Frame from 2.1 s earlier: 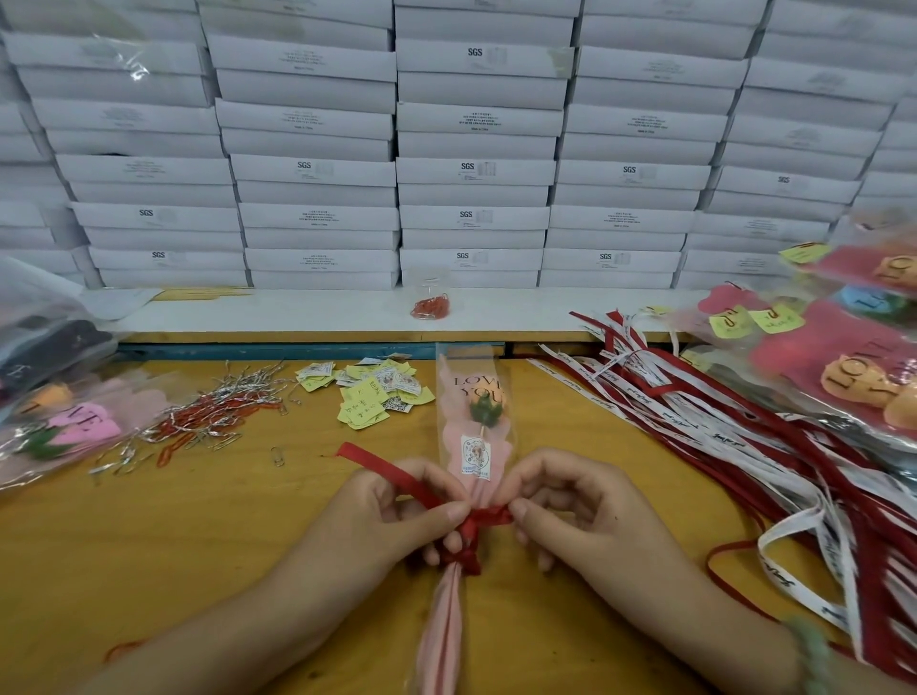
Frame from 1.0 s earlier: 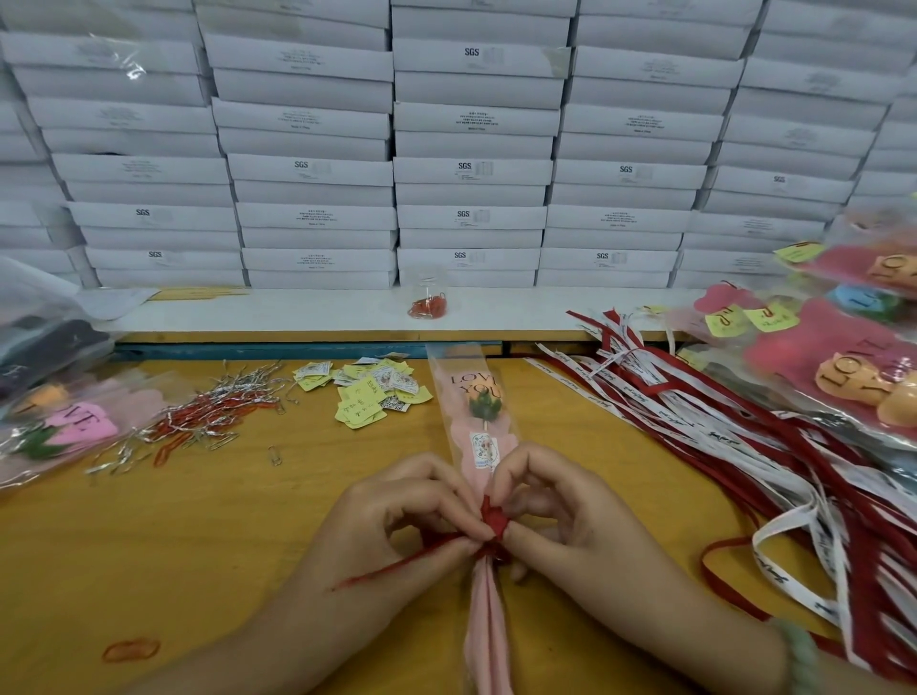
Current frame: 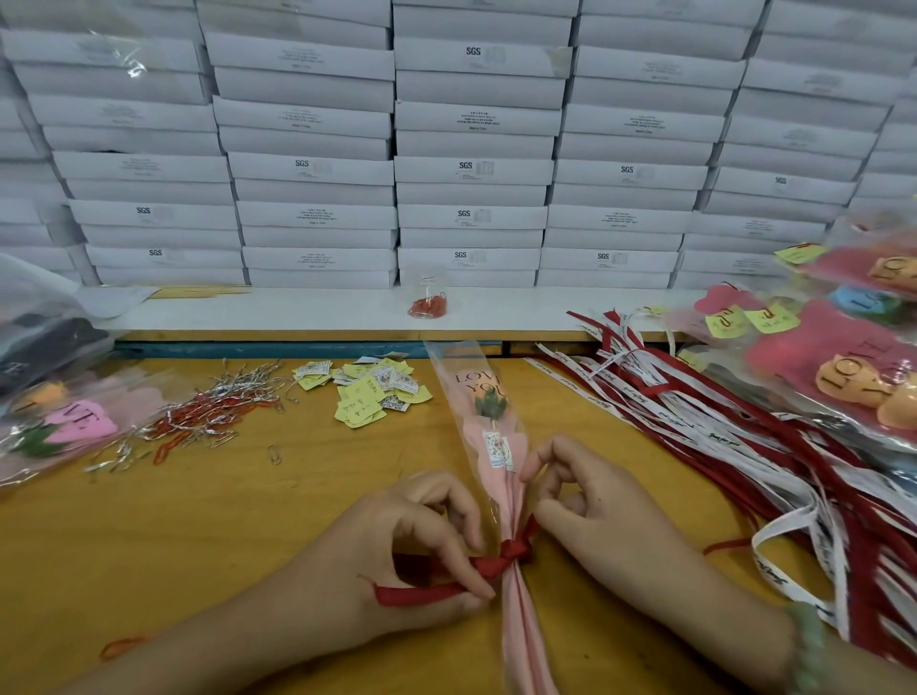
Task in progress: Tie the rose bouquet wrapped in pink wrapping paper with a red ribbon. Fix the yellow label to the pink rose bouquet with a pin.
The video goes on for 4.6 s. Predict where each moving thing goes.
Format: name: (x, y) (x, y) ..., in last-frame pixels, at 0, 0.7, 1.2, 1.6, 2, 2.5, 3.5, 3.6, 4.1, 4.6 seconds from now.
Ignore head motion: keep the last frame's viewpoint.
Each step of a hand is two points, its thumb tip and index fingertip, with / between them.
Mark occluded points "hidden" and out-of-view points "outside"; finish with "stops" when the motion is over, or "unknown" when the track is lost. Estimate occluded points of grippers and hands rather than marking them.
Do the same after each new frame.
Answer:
orange rose bouquet in pink wrapping: (506, 502) (491, 522) (480, 574) (481, 573) (481, 573) (481, 573) (463, 588) stops
red ribbon: (512, 550) (515, 652) hidden hidden hidden hidden hidden hidden hidden hidden
yellow paper label: (358, 400) (358, 400) (358, 400) (360, 401) (336, 434) (324, 428) (387, 411) (405, 418) (432, 420) (434, 446)
yellow paper label: (358, 417) (358, 417) (359, 417) (360, 417) (350, 437) (339, 434) hidden hidden (300, 430) (300, 430)
left hand: (496, 602)/(494, 594) (507, 571)/(539, 576) (433, 434)/(459, 444) (359, 446)/(363, 396) (352, 439)/(359, 421) (342, 440)/(349, 405) (371, 399)/(372, 392) (389, 412)/(386, 405) (396, 417)/(391, 407) (219, 411)/(216, 408)
right hand: (529, 498)/(518, 480) (532, 470)/(499, 429) (520, 473)/(497, 420) (524, 482)/(500, 430) (534, 469)/(515, 421) (516, 403)/(497, 395) (421, 401)/(419, 397) (408, 415)/(408, 409) (441, 396)/(447, 435) (434, 422)/(449, 432)

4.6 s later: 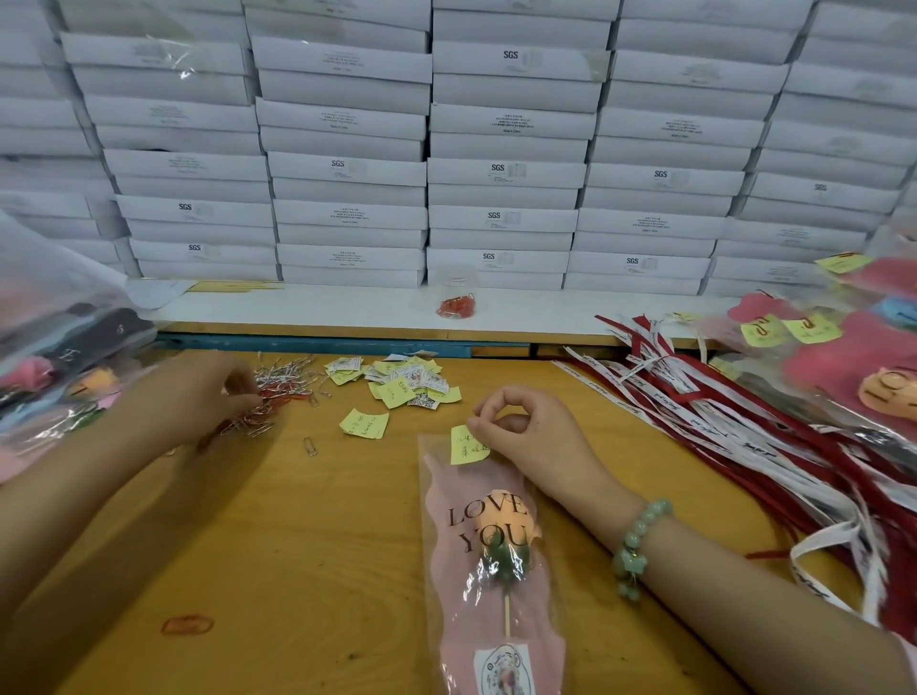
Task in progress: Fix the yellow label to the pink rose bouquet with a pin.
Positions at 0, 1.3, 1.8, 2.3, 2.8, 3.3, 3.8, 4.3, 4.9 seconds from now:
orange rose bouquet in pink wrapping: (496, 585) (496, 583) (495, 584) (495, 584) (495, 582) (493, 590) (480, 588) stops
yellow paper label: (468, 444) (469, 446) (468, 448) (469, 448) (471, 443) (461, 450) (446, 451) stops
red paper clip: hidden hidden hidden hidden (284, 353) (446, 427) (445, 425) (459, 416) (472, 409)
left hand: (257, 402)/(254, 399) (273, 408)/(272, 407) (264, 412)/(275, 402) (276, 407)/(269, 408) (278, 346)/(280, 341) (448, 441)/(450, 449) (442, 432)/(448, 439) (445, 442)/(450, 442) (439, 434)/(446, 437)
right hand: (466, 420)/(481, 432) (463, 421)/(479, 427) (463, 422)/(477, 429) (461, 423)/(478, 430) (464, 422)/(478, 418) (451, 422)/(468, 421) (446, 416)/(448, 425) (466, 404)/(469, 410) (478, 401)/(460, 394)

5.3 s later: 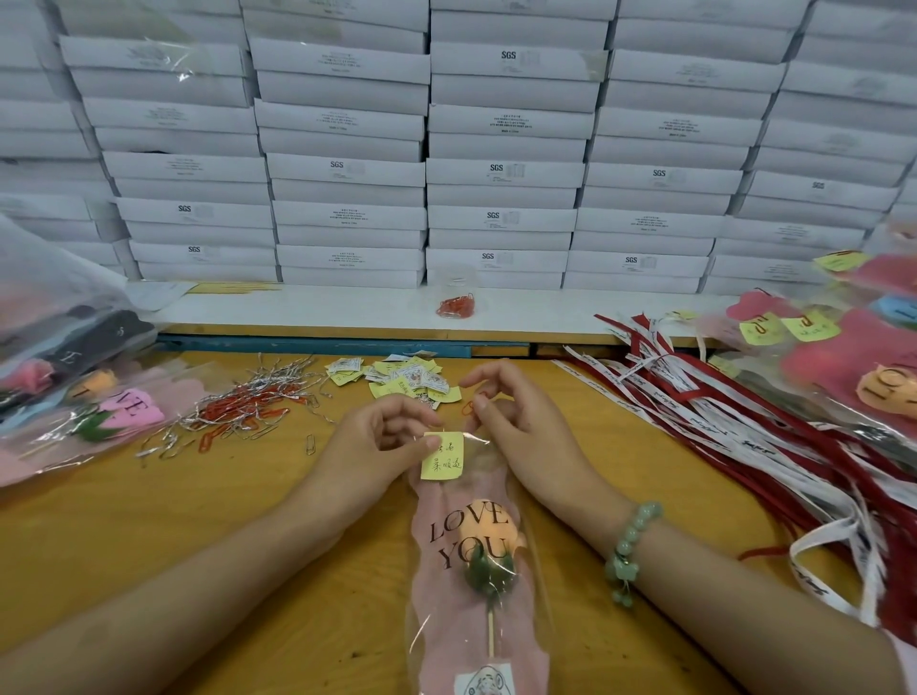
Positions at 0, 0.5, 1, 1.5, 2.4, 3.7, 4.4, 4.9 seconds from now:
red paper clip: (468, 408) (464, 407) (451, 424) (448, 423) (442, 433) (456, 424) (446, 427) (444, 429)
right hand: (476, 396)/(460, 385) (472, 400)/(453, 394) (453, 411)/(453, 405) (453, 413)/(447, 408) (447, 430)/(439, 422) (458, 411)/(453, 405) (457, 418)/(446, 412) (448, 427)/(444, 413)

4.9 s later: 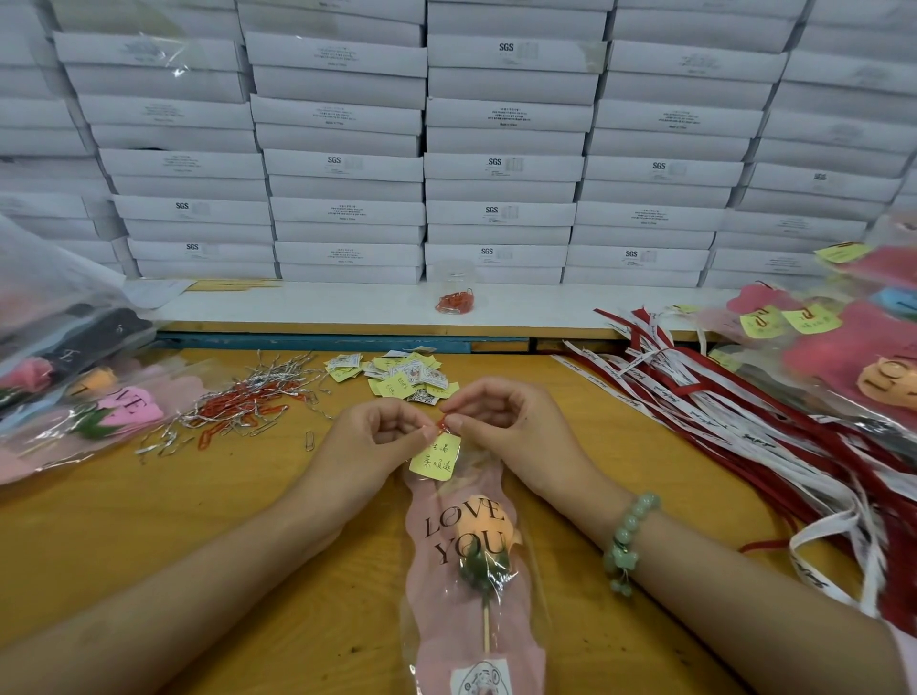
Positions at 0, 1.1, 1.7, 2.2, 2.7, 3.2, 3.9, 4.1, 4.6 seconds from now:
red paper clip: (443, 424) (461, 401) (450, 416) (435, 425) (447, 407) (443, 410) (465, 401) (461, 403) (451, 412)
right hand: (447, 423)/(442, 408) (466, 407)/(465, 393) (458, 411)/(452, 398) (441, 431)/(440, 412) (453, 410)/(447, 395) (455, 411)/(448, 403) (472, 398)/(461, 387) (468, 401)/(466, 390) (457, 397)/(447, 391)

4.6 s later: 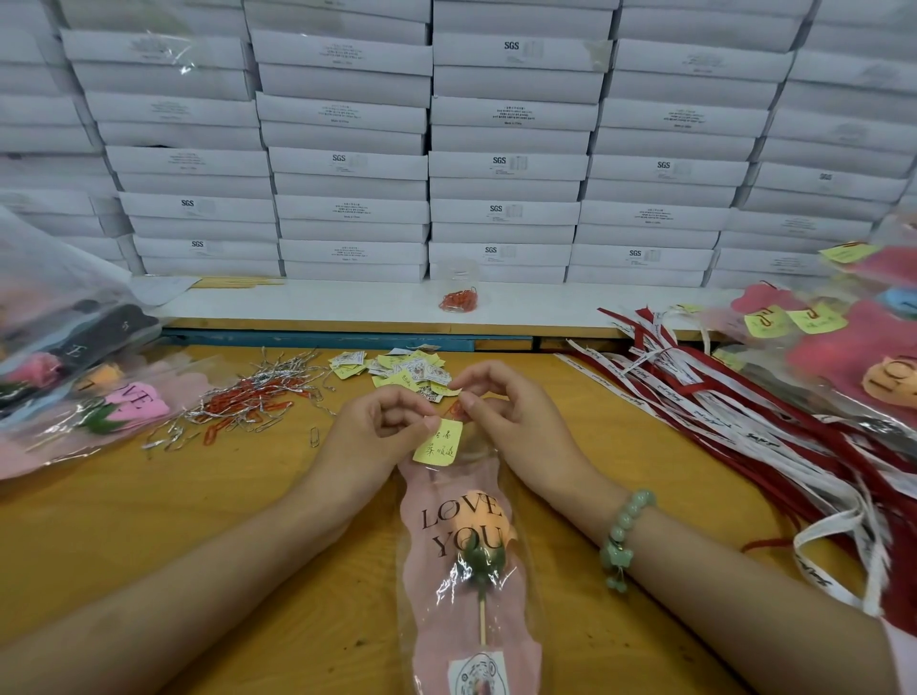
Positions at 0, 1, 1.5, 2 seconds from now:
red paper clip: (456, 410) (446, 416) (442, 420) (436, 428)
right hand: (462, 395)/(451, 389) (453, 406)/(443, 400) (449, 410)/(437, 404) (446, 415)/(432, 410)

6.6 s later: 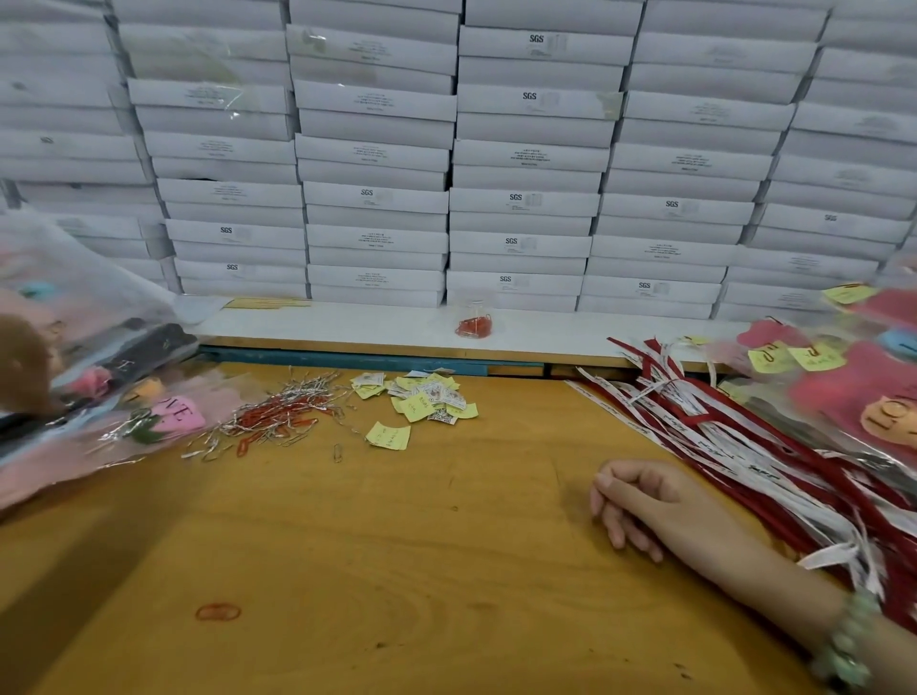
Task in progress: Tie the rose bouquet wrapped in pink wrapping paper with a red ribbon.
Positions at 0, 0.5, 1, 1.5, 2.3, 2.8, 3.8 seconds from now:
pink rose bouquet in pink wrapping: (93, 449) hidden hidden hidden (487, 480) (487, 478) (527, 476)

